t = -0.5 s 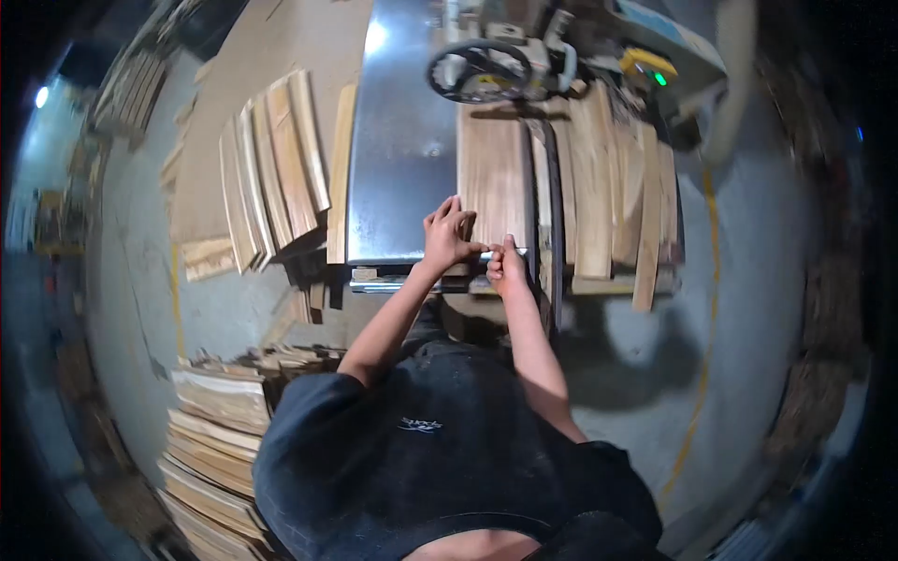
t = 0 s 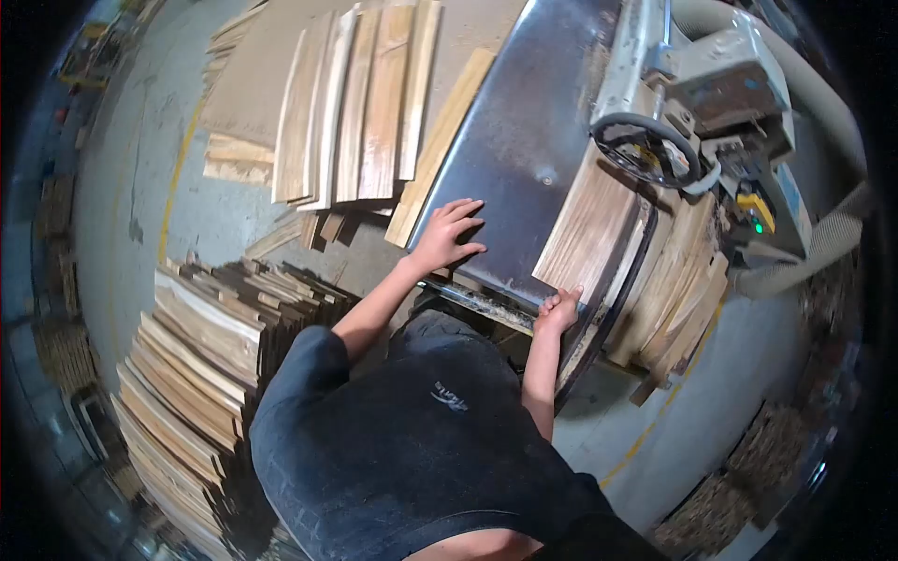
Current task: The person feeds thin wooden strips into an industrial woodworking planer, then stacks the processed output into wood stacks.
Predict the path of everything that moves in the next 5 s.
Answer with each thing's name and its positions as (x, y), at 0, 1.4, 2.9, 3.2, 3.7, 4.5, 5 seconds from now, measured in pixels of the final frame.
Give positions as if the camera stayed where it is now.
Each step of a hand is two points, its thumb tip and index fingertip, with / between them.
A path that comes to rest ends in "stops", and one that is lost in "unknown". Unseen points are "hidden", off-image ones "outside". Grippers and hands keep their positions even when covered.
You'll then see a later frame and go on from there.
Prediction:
wide pinkish wooden board: (591, 217) (615, 173) hidden hidden hidden hidden hidden
narrow yellowish wooden strip: (439, 143) (440, 140) (596, 302) stops
brown board with pale edge: hidden (555, 56) (576, 266) (597, 248) (611, 205) hidden hidden
wide pale grained board: hidden hidden hidden hidden hidden (380, 213) (560, 303)
left hand: (484, 251)/(483, 224) (397, 228)/(376, 198) (521, 354)/(546, 317) (547, 307)/(575, 269) (407, 101)/(386, 81) (415, 283)/(370, 237) (521, 346)/(523, 308)
right hand: (583, 287)/(560, 291) (599, 222)/(579, 216) (544, 344)/(515, 354) (569, 296)/(551, 310) (603, 239)/(587, 249) (492, 289)/(463, 292) (521, 362)/(530, 346)

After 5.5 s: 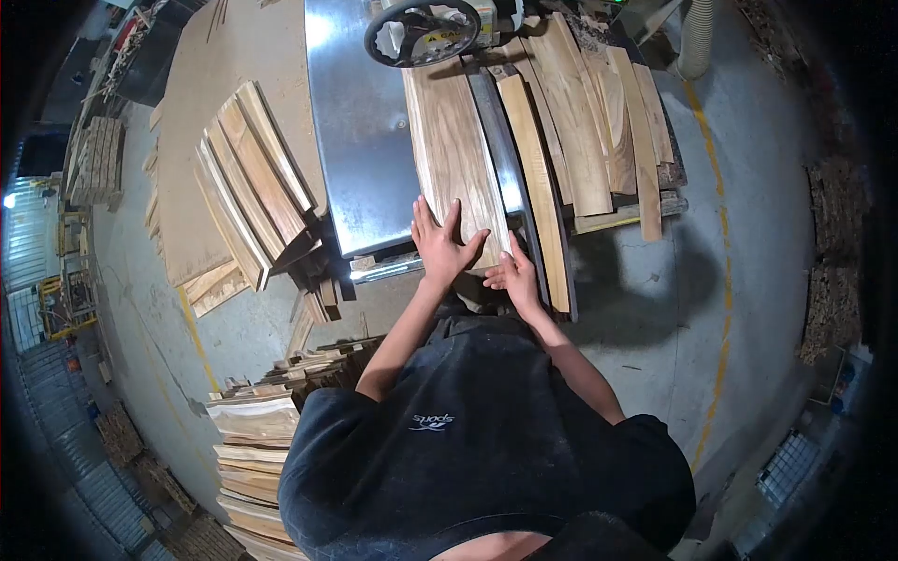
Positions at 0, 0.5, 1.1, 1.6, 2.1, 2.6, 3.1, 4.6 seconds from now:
wide pale grained board: (456, 157) (459, 181) (451, 164) (415, 90) (398, 51) (378, 31) hidden hidden
narrow tan wooden board: hidden hidden hidden (312, 50) (298, 23) (337, 139) (466, 188) hidden
right hand: (504, 255)/(509, 234) (499, 266)/(506, 244) (495, 243)/(502, 222) (477, 157)/(489, 146) (464, 103)/(473, 99) (421, 169)/(419, 177) (501, 278)/(489, 279) (436, 209)/(430, 217)

